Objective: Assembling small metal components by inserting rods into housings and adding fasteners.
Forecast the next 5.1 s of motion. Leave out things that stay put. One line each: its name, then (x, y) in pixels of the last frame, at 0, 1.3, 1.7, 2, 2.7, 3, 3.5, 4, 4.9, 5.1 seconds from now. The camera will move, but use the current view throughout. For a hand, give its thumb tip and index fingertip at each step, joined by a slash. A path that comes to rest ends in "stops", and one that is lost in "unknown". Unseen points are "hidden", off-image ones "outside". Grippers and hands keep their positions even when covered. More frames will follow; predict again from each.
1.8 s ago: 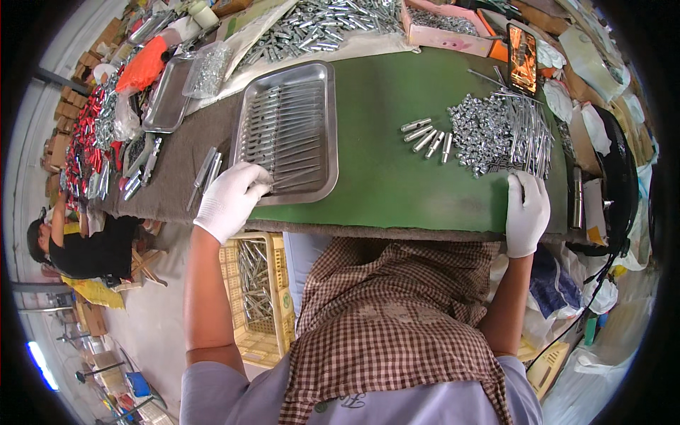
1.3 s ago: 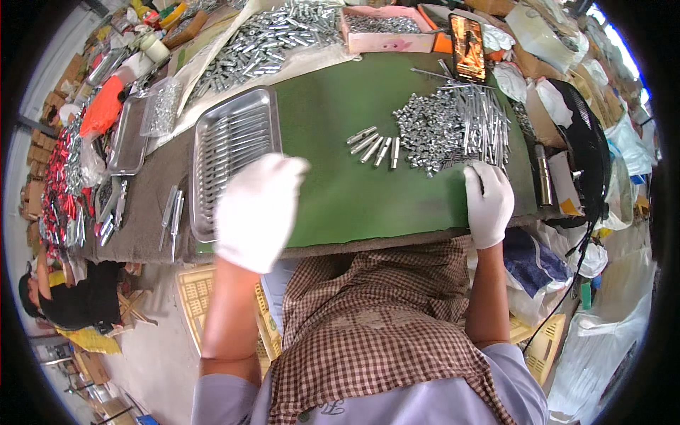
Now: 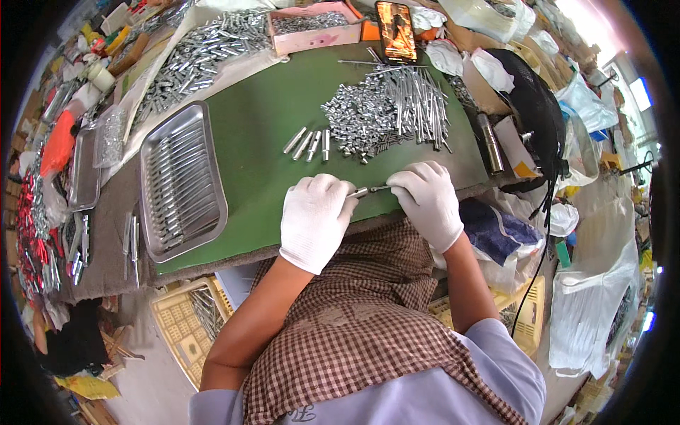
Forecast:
thin metal rod: (382, 188) (383, 181) (372, 186) (372, 186) (372, 186) (378, 182) (376, 184) (372, 185) (366, 186) (380, 181)
left hand: (352, 202)/(349, 193) (351, 200)/(349, 196) (351, 201)/(349, 194) (348, 203)/(342, 198) (351, 201)/(349, 193) (352, 199)/(348, 192) (349, 196)/(348, 189) (347, 198)/(346, 190) (338, 195)/(338, 189) (335, 199)/(335, 192)
right hand: (397, 188)/(395, 182) (388, 146)/(387, 143) (376, 187)/(369, 176) (364, 195)/(365, 191) (378, 183)/(365, 173) (394, 183)/(380, 174) (380, 186)/(381, 179) (369, 194)/(367, 190) (370, 186)/(369, 183) (439, 152)/(450, 128)

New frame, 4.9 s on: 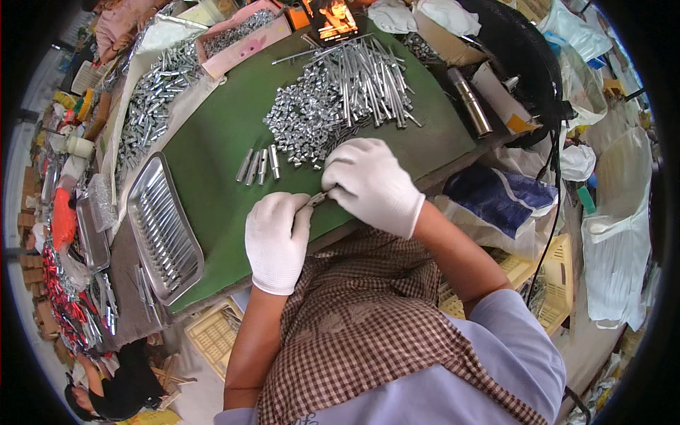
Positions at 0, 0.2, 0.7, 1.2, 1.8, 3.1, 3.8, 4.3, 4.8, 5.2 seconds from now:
thick steel cylindrical tool: (469, 102) (469, 102) (390, 166) (365, 198) (449, 105) stops
short chrome housing: (314, 200) (312, 205) (316, 203) (319, 201) hidden (171, 288) stops
short chrome housing: (244, 165) (244, 165) (244, 165) (244, 165) (244, 165) (242, 162) (323, 208) stops
thin metal rod: (330, 191) (346, 180) (350, 179) (355, 173) (351, 199) (187, 273) stops
thin metal rod: hidden hidden hidden hidden hidden (359, 193) (361, 193) (349, 192) (356, 184) (346, 193)
left hand: (304, 209)/(302, 202) (303, 212)/(300, 206) (313, 208)/(310, 204) (322, 205)/(318, 200) (319, 209)/(312, 206) (241, 172)/(239, 158) (319, 216)/(317, 207) stops
right hand: (334, 190)/(333, 187) (404, 132)/(407, 100) (393, 188)/(387, 133) (371, 222)/(370, 172) (416, 98)/(425, 93) (378, 182)/(369, 173) (382, 186)/(373, 181) (370, 182)/(362, 179) (358, 132)/(358, 130) (347, 200)/(334, 194)

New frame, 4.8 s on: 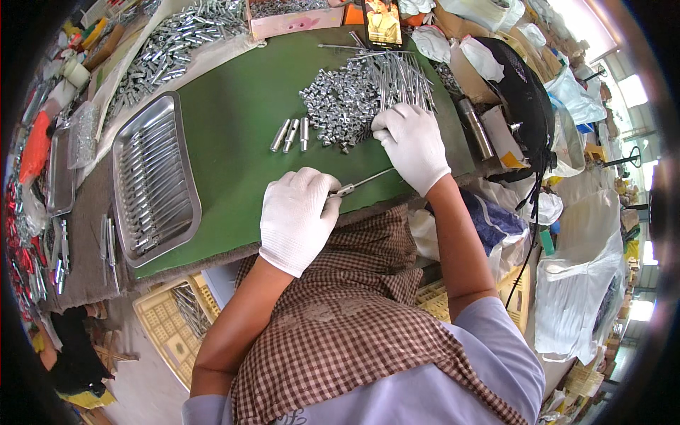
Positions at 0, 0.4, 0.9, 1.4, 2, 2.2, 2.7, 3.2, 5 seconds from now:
thick steel cylindrical tool: (475, 129) (475, 129) (475, 129) (426, 155) (436, 158) (473, 131) (476, 126) stops
short chrome housing: (343, 191) (343, 190) (340, 192) (340, 191) (343, 190) (348, 189) (171, 189) (146, 233) hidden
short chrome housing: (280, 135) (280, 135) (280, 135) (280, 135) (280, 135) (280, 135) (280, 135) (280, 135) (338, 190)
thin metal rod: (374, 176) (363, 182) (369, 178) (374, 175) (377, 175) (377, 176) (207, 162) (178, 221) hidden
thin metal rod: hidden hidden hidden hidden hidden hidden hidden (461, 123) (364, 183)
left hand: (331, 199)/(330, 190) (331, 199)/(331, 189) (333, 200)/(329, 191) (331, 198)/(330, 191) (333, 197)/(336, 190) (339, 195)/(341, 186) (171, 199)/(165, 188) (143, 230)/(146, 223) (329, 196)/(330, 190)
right hand: (381, 131)/(382, 129) (361, 188)/(354, 179) (364, 189)/(363, 182) (421, 175)/(430, 131) (423, 179)/(444, 140) (467, 139)/(480, 120) (426, 120)/(433, 117) (481, 129)/(479, 122) (380, 181)/(377, 176)

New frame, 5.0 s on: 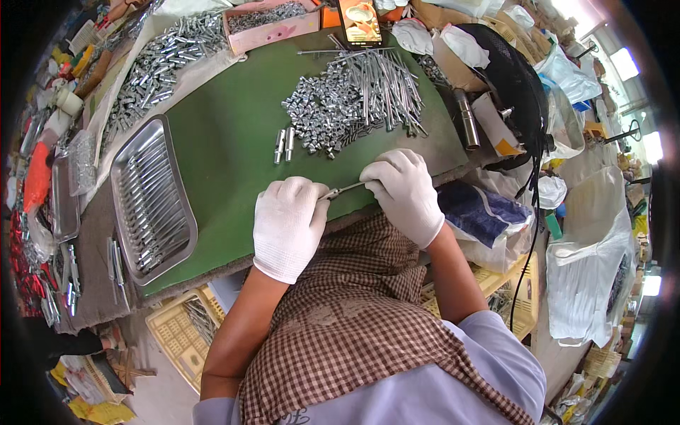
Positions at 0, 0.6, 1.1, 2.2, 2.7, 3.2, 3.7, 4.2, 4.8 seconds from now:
thick steel cylindrical tool: (466, 118) (466, 118) (466, 118) (471, 115) (377, 201) (465, 119) (474, 123) stops
thin metal rod: (355, 186) (361, 180) (355, 181) (369, 176) (353, 183) (367, 184) hidden hidden hidden
left hand: (321, 201)/(321, 196) (321, 203)/(322, 195) (322, 201)/(323, 193) (327, 199)/(327, 192) (325, 200)/(322, 195) (336, 198)/(334, 190) (142, 226)/(138, 218) (149, 239)/(150, 230) (262, 155)/(261, 137)
right hand: (372, 181)/(368, 177) (366, 132)/(366, 129) (367, 165)/(363, 157) (465, 126)/(479, 103) (370, 225)/(381, 174) (453, 127)/(464, 106) (428, 113)/(434, 108) (428, 131)/(425, 120) (412, 136)/(413, 129)

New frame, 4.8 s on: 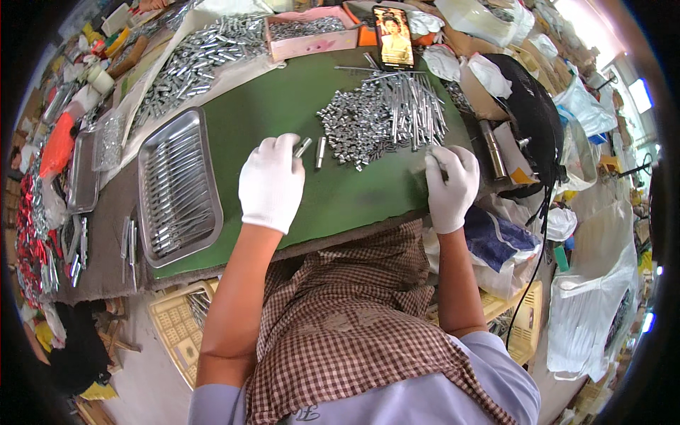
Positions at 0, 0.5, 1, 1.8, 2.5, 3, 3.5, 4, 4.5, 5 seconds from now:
thick steel cylindrical tool: (493, 150) (493, 150) (493, 150) (493, 150) (493, 150) (493, 150) (493, 150) (490, 142) (414, 208) (484, 148)
short chrome housing: (302, 148) (359, 196) (365, 199) (367, 201) (367, 201) (368, 200) (362, 204) (371, 199) stops
thin metal rod: (428, 163) (382, 191) (384, 192) (392, 188) (389, 191) (386, 193) (392, 190) (398, 186) (386, 192) (396, 187)
left hand: (291, 160)/(292, 143) (346, 205)/(349, 188) (353, 209)/(354, 196) (356, 209)/(357, 202) (356, 209)/(357, 203) (356, 208)/(357, 202) (355, 211)/(354, 202) (358, 207)/(359, 202) (354, 209)/(356, 202) (364, 203)/(366, 195)
right hand: (433, 157)/(435, 151) (397, 193)/(392, 186) (396, 192)/(393, 187) (399, 147)/(402, 146) (393, 153)/(392, 152) (387, 196)/(382, 182) (374, 204)/(372, 195) (488, 147)/(496, 124) (399, 226)/(422, 175) (477, 158)/(493, 140)

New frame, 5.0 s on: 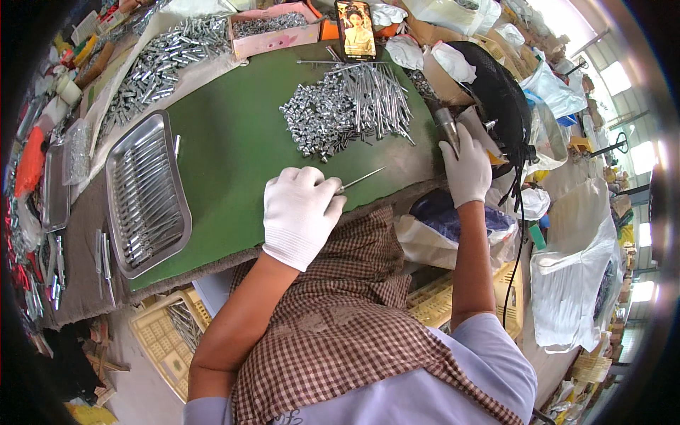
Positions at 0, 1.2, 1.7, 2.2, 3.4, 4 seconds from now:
short chrome housing: (177, 147) (177, 147) hidden hidden (342, 194) (339, 193)
thin metal rod: hidden (422, 116) (409, 142) hidden (371, 181) (356, 189)
left hand: (332, 195)/(333, 187) (144, 205)/(146, 195) (180, 138)/(175, 134) (189, 156)/(190, 151) (332, 205)/(331, 191) (330, 202)/(327, 196)
right hand: (444, 144)/(459, 125) (425, 122)/(432, 122) (424, 130)/(426, 120) (426, 156)/(428, 148) (378, 189)/(373, 175) (372, 191)/(365, 181)

